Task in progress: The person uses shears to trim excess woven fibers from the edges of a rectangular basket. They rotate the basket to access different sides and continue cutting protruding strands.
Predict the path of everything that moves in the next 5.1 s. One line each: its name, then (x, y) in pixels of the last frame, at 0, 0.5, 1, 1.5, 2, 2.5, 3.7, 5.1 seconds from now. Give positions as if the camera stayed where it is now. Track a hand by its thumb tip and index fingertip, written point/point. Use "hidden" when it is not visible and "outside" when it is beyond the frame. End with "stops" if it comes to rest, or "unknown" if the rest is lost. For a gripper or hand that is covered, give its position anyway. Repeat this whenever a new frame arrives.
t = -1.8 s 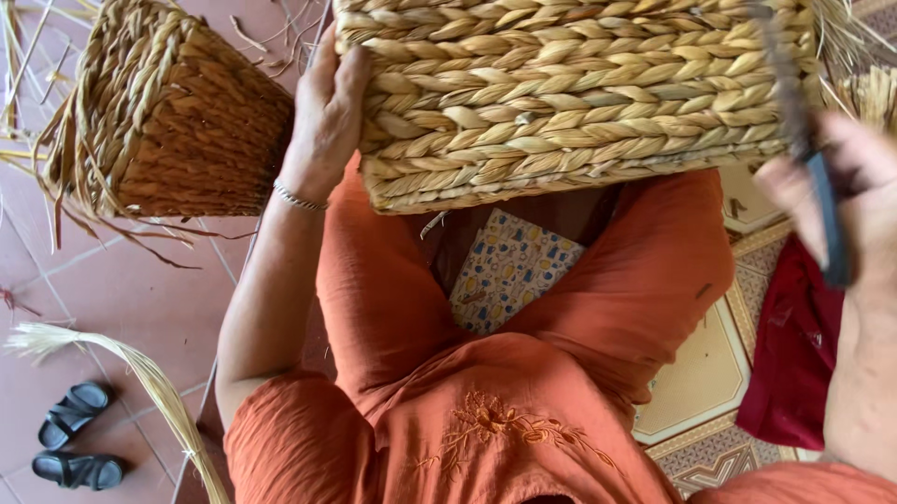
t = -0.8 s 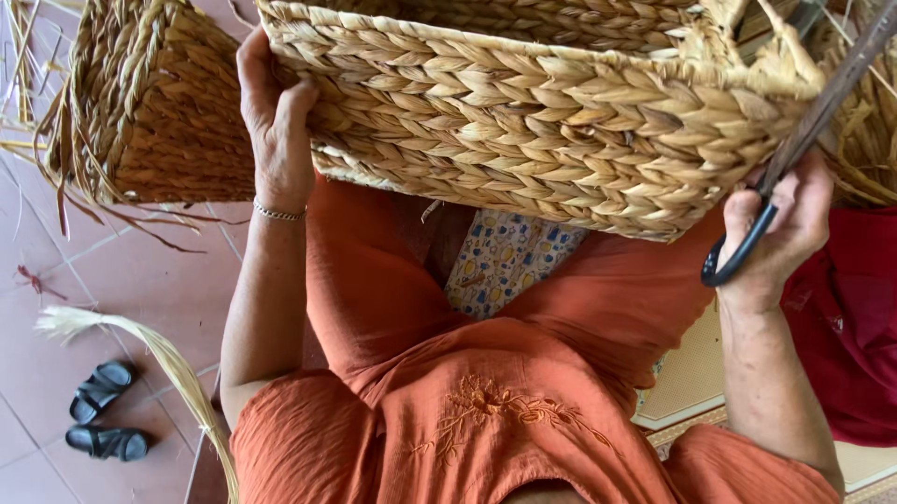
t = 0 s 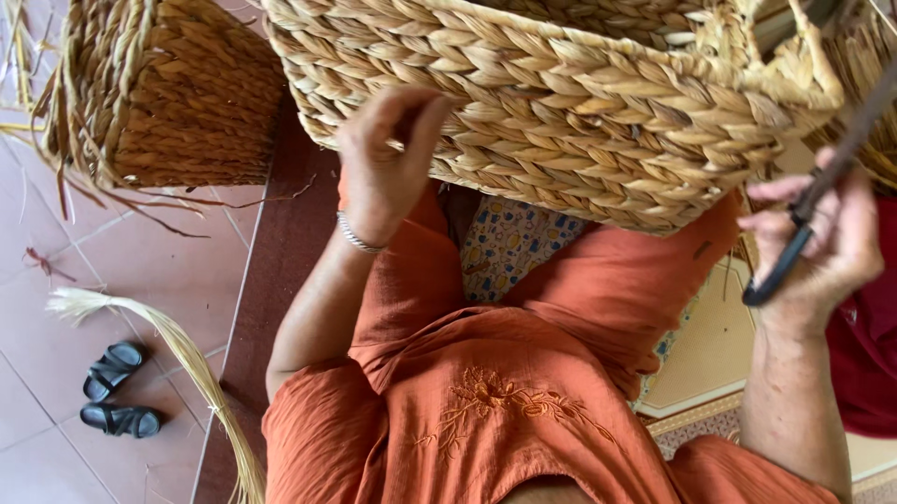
black-handled metal shears: (810, 200) (657, 222) (593, 197) (594, 199) (738, 206) (708, 251) (630, 234) (683, 260)
left hand: (433, 101)/(430, 101) (466, 108)/(462, 120) (451, 117)/(459, 122) (467, 129)/(476, 137) (514, 227)/(517, 220) (562, 141)/(528, 140) (513, 157)/(508, 149) (575, 169)/(577, 161)
right hand: (790, 213)/(818, 159) (680, 261)/(641, 195) (608, 199)/(577, 207) (614, 204)/(583, 208) (822, 258)/(706, 194) (761, 286)/(677, 232) (664, 251)/(613, 247) (718, 286)/(666, 246)

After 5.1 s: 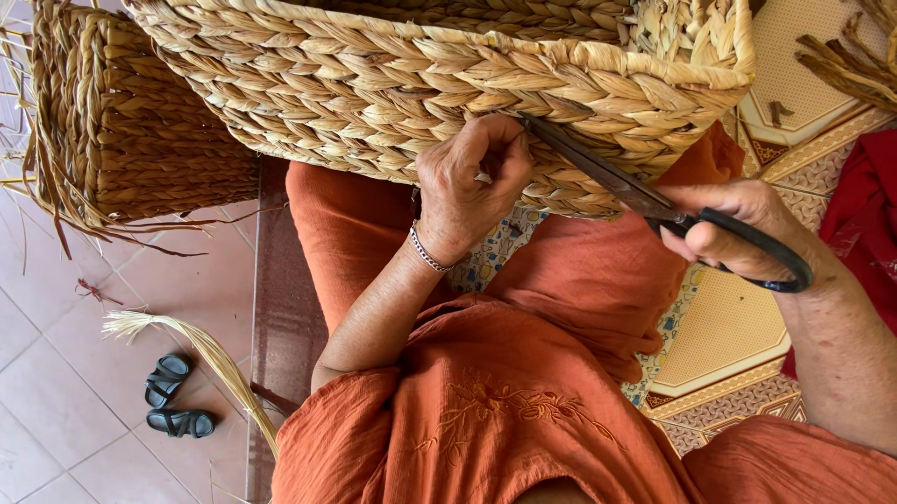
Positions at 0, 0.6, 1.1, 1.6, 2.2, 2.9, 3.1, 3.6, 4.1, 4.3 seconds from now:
rectangular woven basket: (455, 81) (455, 81) (455, 81) (475, 91) (468, 51) (486, 40) (494, 46) (498, 63) (447, 74) (434, 84)
black-handled metal shears: (662, 211) (719, 208) (772, 205) (833, 144) (802, 47) (853, 70) (824, 62) (803, 51) (825, 12) (815, 1)
left hand: (516, 140)/(512, 133) (498, 201)/(498, 206) (497, 215)/(489, 213) (478, 184)/(498, 204) outside (247, 113)/(207, 26) (250, 105)/(231, 39) (282, 132)/(293, 117) (279, 202)/(275, 177) (315, 225)/(300, 209)
right hand: (698, 236)/(647, 197) (748, 253)/(702, 184) (831, 285)/(733, 187) (834, 179)/(796, 116) (759, 46)/outside (773, 88)/(870, 20) (765, 71)/outside (785, 7)/outside outside outside

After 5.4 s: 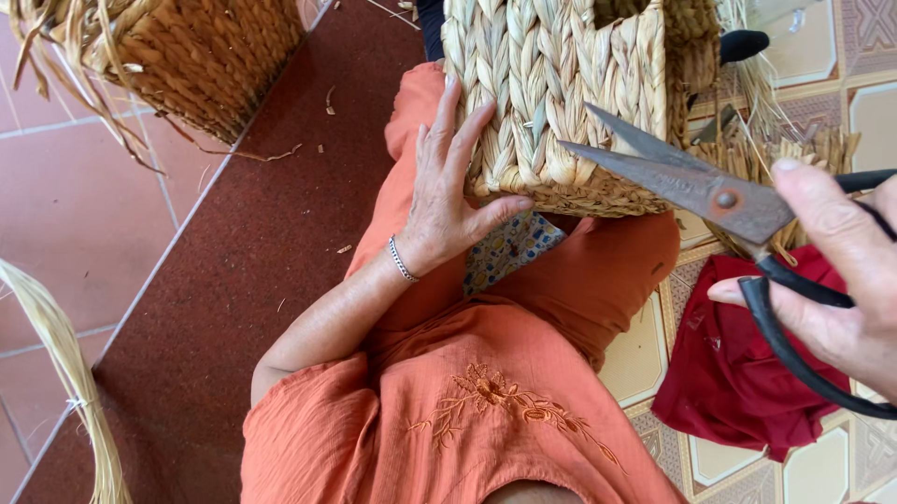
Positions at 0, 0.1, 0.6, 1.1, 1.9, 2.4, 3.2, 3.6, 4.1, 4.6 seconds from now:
rectangular woven basket: (575, 98) (571, 96) (565, 84) (589, 81) (627, 71) (631, 70) (619, 72) (611, 72) (636, 70) (711, 60)
black-handled metal shears: (757, 217) (749, 221) (731, 218) (842, 221) (821, 232) (854, 196) (819, 141) (731, 79) (817, 75) outside
left hand: (528, 209)/(482, 108) (531, 206)/(482, 107) (524, 193)/(485, 104) (535, 183)/(503, 93) (613, 85)/outside (625, 35)/(630, 18) outside (620, 5)/outside outside (628, 89)/outside
right hand: (734, 289)/(793, 174) (745, 289)/(799, 180) (733, 275)/(807, 184) (782, 281)/(823, 219) (794, 252)/(826, 204) (791, 276)/(863, 189) (732, 222)/(825, 108) (743, 164)/(820, 38) (766, 166)/(846, 90) outside

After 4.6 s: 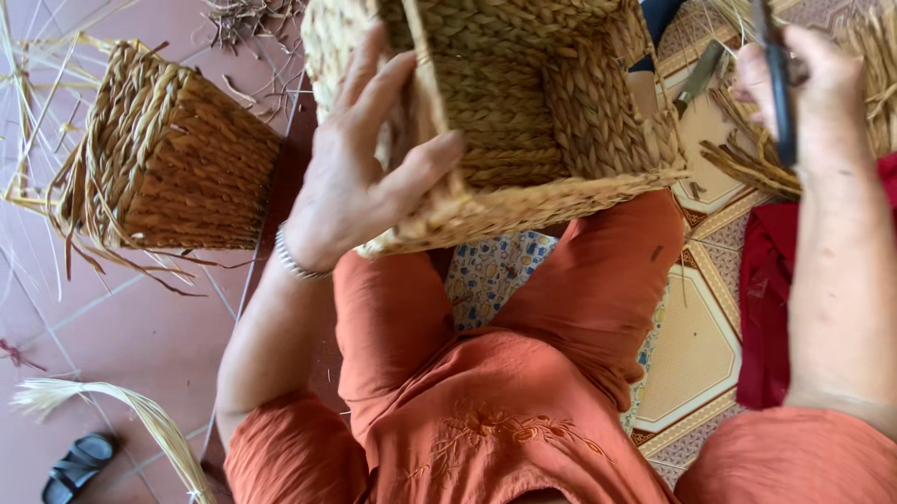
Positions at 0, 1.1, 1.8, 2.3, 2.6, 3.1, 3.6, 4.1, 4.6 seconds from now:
rectangular woven basket: (498, 105) (504, 140) (508, 181) (491, 190) (476, 196) (465, 197) (491, 186) (493, 153) (478, 155)
black-handled metal shears: (775, 67) (750, 135) (750, 215) (731, 215) (726, 216) (728, 209) (707, 238) (702, 198) (699, 149)
left hand: (447, 148)/(402, 49) (297, 154)/(318, 165) (286, 173)/(306, 179) (462, 200)/(468, 196) (518, 213)/(540, 205) (525, 208)/(542, 205) (484, 189)/(486, 177) (304, 156)/(298, 139) (291, 191)/(299, 186)
right hand: (748, 48)/(754, 44) (771, 136)/(740, 112) (768, 233)/(744, 168) (759, 250)/(733, 169) (749, 244)/(727, 172) (746, 232)/(719, 177) (721, 193)/(689, 170) (711, 145)/(678, 139) (724, 138)/(695, 108)

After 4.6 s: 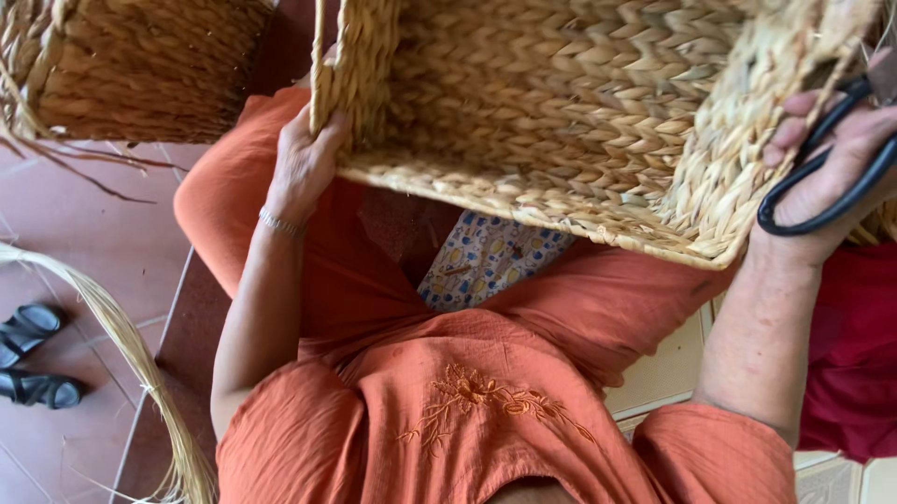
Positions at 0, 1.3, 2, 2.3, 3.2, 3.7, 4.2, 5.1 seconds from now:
rectangular woven basket: (561, 105) (548, 109) (563, 96) (565, 100) outside outside outside (625, 55)
black-handled metal shears: (841, 140) (659, 103) (643, 92) (827, 118) outside outside (868, 143) outside
left hand: (342, 113)/(351, 108) (387, 141)/(354, 78) (391, 127)/(355, 64) (343, 62)/(353, 37) outside outside (386, 71)/outside (360, 49)/(380, 6)
right hand: (884, 133)/(855, 83) (648, 146)/(665, 92) (635, 119)/(652, 74) (778, 112)/(810, 73) outside outside (836, 137)/(879, 111) (880, 122)/outside

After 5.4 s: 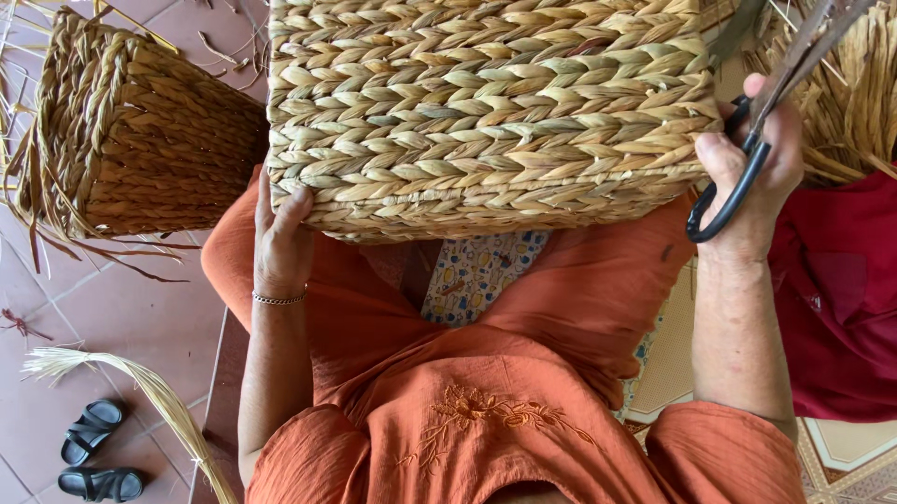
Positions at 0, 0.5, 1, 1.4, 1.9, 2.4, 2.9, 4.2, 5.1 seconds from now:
rectangular woven basket: (491, 109) (475, 52) (451, 82) (443, 86) (436, 86) (438, 88) (457, 90) (461, 84) (461, 84)
black-handled metal shears: (753, 129) (708, 131) (770, 52) (781, 20) outside (763, 19) (745, 50) (747, 102) (690, 83)
left hand: (303, 192)/(288, 142) (283, 127)/(282, 85) (270, 121)/(271, 96) (264, 126)/(261, 99) (265, 128)/(261, 100) (264, 128)/(260, 101) (286, 111)/(244, 74) outside outside
right hand: (712, 141)/(750, 89) (656, 161)/(715, 100) (733, 89)/(770, 47) (732, 80)/outside (726, 52)/outside (725, 46)/(769, 9) (702, 95)/(761, 29) (701, 155)/(774, 85) (674, 123)/(709, 67)

